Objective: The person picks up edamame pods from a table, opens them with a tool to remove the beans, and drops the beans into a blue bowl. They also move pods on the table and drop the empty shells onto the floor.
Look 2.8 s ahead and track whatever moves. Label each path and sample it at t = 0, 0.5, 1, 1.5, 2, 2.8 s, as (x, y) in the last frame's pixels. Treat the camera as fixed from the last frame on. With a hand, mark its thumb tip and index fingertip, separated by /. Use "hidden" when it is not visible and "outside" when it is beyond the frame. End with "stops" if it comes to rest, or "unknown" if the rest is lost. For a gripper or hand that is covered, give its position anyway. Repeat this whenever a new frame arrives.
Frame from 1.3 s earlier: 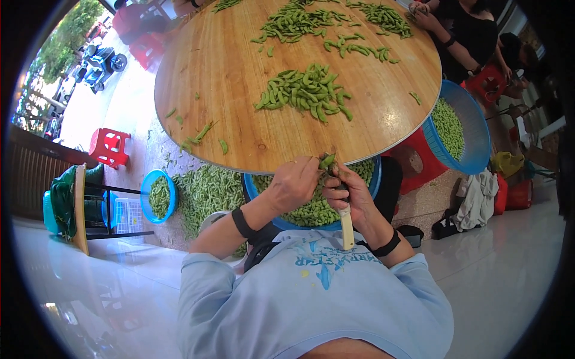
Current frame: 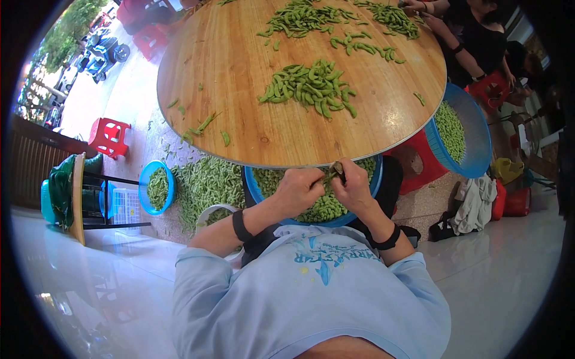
green edamame pod: (327, 176) (327, 173) (318, 170) (326, 174) (325, 175) (320, 185)
left hand: (319, 182)/(320, 179) (320, 175)/(326, 164) (317, 175)/(321, 166) (320, 178)/(321, 174) (321, 180)/(322, 173) (315, 181)/(317, 181)
right hand: (334, 177)/(336, 164) (332, 179)/(329, 181) (338, 176)/(332, 171) (333, 183)/(322, 167) (332, 185)/(323, 168) (331, 186)/(327, 175)

